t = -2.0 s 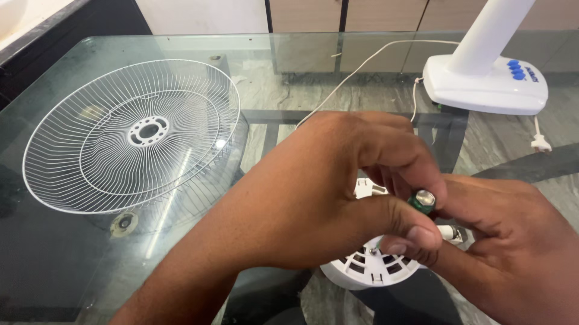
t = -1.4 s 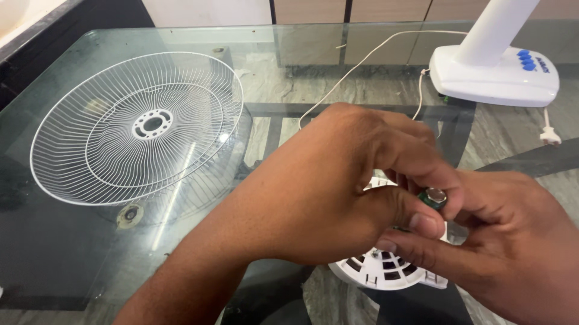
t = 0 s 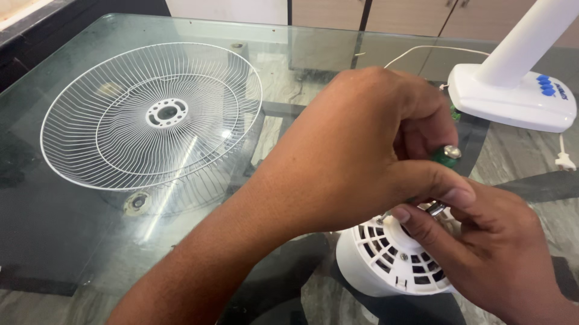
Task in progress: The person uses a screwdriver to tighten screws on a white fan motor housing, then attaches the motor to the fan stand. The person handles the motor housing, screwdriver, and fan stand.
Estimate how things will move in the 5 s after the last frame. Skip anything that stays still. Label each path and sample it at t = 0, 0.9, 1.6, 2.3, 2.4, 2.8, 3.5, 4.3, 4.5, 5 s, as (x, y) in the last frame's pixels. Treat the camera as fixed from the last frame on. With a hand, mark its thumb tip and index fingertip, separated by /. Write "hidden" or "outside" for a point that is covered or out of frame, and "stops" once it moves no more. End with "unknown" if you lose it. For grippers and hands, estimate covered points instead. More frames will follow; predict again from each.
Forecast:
green-handled screwdriver: (440, 164) (446, 178) (439, 164) (444, 167) (445, 167) (443, 168) (442, 176) (353, 160) (369, 137) (399, 174)
white fan motor housing: (394, 253) (396, 256) (395, 251) (396, 253) (396, 253) (395, 253) (395, 255) (449, 266) (449, 266) (446, 260)
left hand: (467, 191)/(439, 154) (455, 199)/(466, 181) (461, 205)/(407, 164) (439, 186)/(446, 152) (439, 186)/(444, 154) (434, 185)/(440, 155) (441, 189)/(455, 163) (382, 143)/(404, 130) (417, 162)/(390, 157) (435, 209)/(402, 178)
right hand: (402, 221)/(407, 196) (407, 223)/(404, 200) (397, 217)/(396, 210) (400, 219)/(394, 202) (399, 219)/(392, 202) (401, 219)/(395, 204) (399, 221)/(400, 208) outside outside outside

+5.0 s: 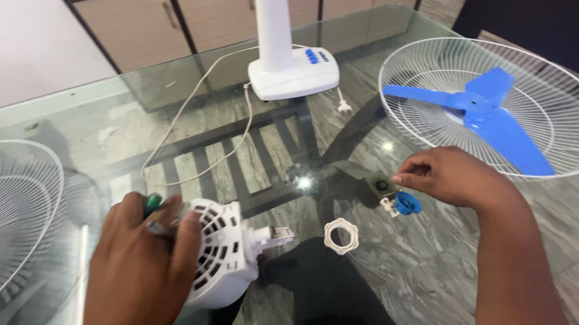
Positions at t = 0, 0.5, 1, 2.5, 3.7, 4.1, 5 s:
green-handled screwdriver: (152, 204) (128, 204) (133, 200) (120, 195) (130, 198) (129, 197) (109, 194)
white fan motor housing: (213, 253) (179, 239) (201, 229) (177, 249) (188, 256) stops
left hand: (190, 217)/(172, 201) (175, 212)/(173, 200) (184, 227)/(179, 205) (134, 198)/(122, 165) (154, 211)/(101, 169) (152, 210)/(102, 168) (122, 193)/(78, 158)
right hand: (391, 181)/(401, 180) (561, 168)/(555, 174) (492, 210)/(495, 206) (213, 237)/(201, 233) (197, 245)/(190, 243) (197, 237)/(207, 225) (192, 246)/(209, 229)

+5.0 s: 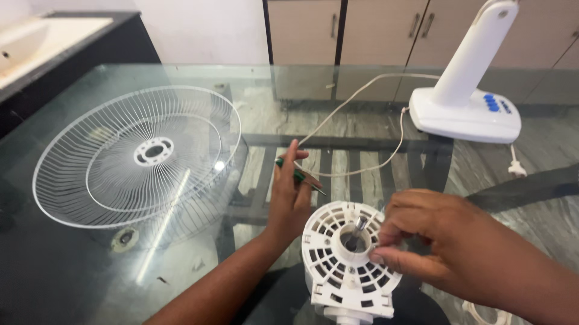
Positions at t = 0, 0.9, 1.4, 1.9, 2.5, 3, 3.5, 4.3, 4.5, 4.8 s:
green-handled screwdriver: (299, 176) (414, 194) (404, 216) (400, 216) (402, 215) (402, 217) (406, 215) (405, 222) stops
small metal screw: (379, 245) (379, 245) (379, 250) (378, 254) (379, 253) stops
left hand: (306, 179)/(293, 139) (428, 214)/(455, 145) (415, 189)/(435, 177) (413, 191)/(425, 178) (409, 194)/(423, 185) (412, 196)/(430, 183) (415, 195)/(432, 184) (406, 203)/(434, 191) stops
right hand: (381, 262)/(394, 252) (410, 230)/(414, 222) (391, 239)/(398, 231) (390, 241)/(404, 233) (391, 242)/(400, 224) (390, 244)/(401, 229) (393, 243)/(404, 228) (396, 248)/(398, 218) (400, 245)/(400, 224) (394, 238)/(391, 223)

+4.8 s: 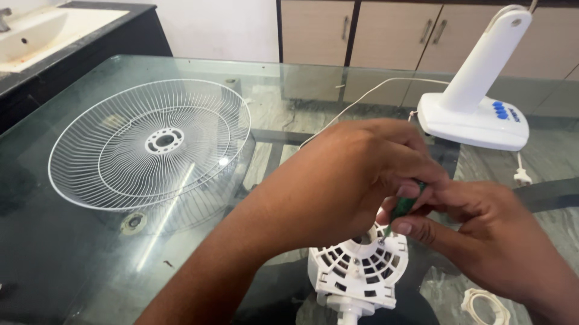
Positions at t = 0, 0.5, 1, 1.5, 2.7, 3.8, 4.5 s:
green-handled screwdriver: (404, 206) (399, 218) (415, 209) (398, 210) (416, 197) (417, 206) (422, 205)
left hand: (403, 190)/(438, 183) (411, 205)/(427, 188) (425, 214)/(445, 191) (424, 201)/(446, 189) (423, 213)/(429, 195) (418, 214)/(444, 193) (425, 228)/(432, 197)
right hand: (393, 228)/(391, 213) (410, 224)/(390, 192) (401, 231)/(391, 179) (413, 221)/(405, 205) (398, 230)/(398, 192) (396, 230)/(388, 194) (400, 230)/(406, 202)

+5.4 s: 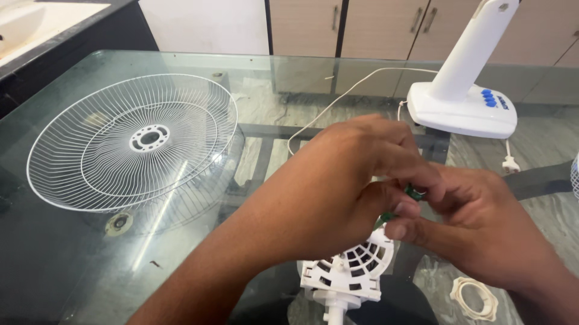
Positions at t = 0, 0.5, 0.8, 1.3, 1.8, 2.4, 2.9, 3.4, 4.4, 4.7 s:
green-handled screwdriver: (398, 206) (411, 185) (396, 200) (392, 206) (403, 196) (413, 188) (403, 187) (390, 202) (391, 196) (395, 204)
left hand: (389, 187)/(429, 183) (425, 210)/(430, 185) (403, 195)/(441, 178) (411, 196)/(439, 179) (421, 203)/(439, 186) (427, 196)/(443, 176) (426, 202)/(430, 177) (408, 190)/(420, 181) (409, 176)/(404, 176) (421, 183)/(413, 172)
right hand: (396, 225)/(385, 206) (387, 217)/(384, 189) (394, 208)/(384, 179) (400, 213)/(381, 176) (391, 224)/(385, 178) (391, 217)/(386, 189) (392, 204)/(398, 180) (394, 206)/(380, 168) (398, 212)/(391, 194) (406, 206)/(396, 178)

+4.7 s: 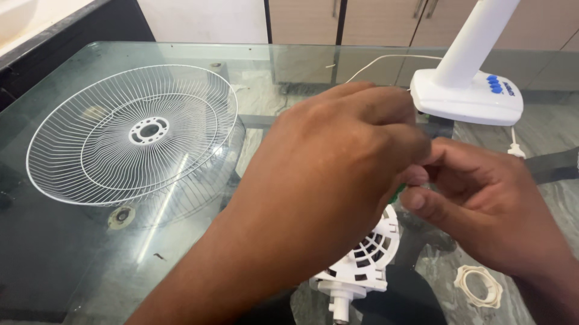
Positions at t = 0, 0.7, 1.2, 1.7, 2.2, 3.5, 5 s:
green-handled screwdriver: (398, 192) hidden hidden hidden hidden (422, 197) (408, 230)
white fan motor housing: (356, 252) (356, 252) (356, 252) (356, 252) (356, 252) (357, 244) (344, 207)
left hand: (428, 169)/(419, 157) (410, 174)/(414, 167) (407, 188)/(403, 181) (425, 189)/(422, 186) (416, 192)/(435, 178) (372, 261)/(373, 213) (371, 242)/(365, 204)
right hand: (409, 195)/(399, 166) (416, 189)/(399, 160) (415, 193)/(393, 170) (408, 204)/(399, 170) (420, 203)/(403, 173) (414, 223)/(418, 201) (417, 253)/(425, 238)

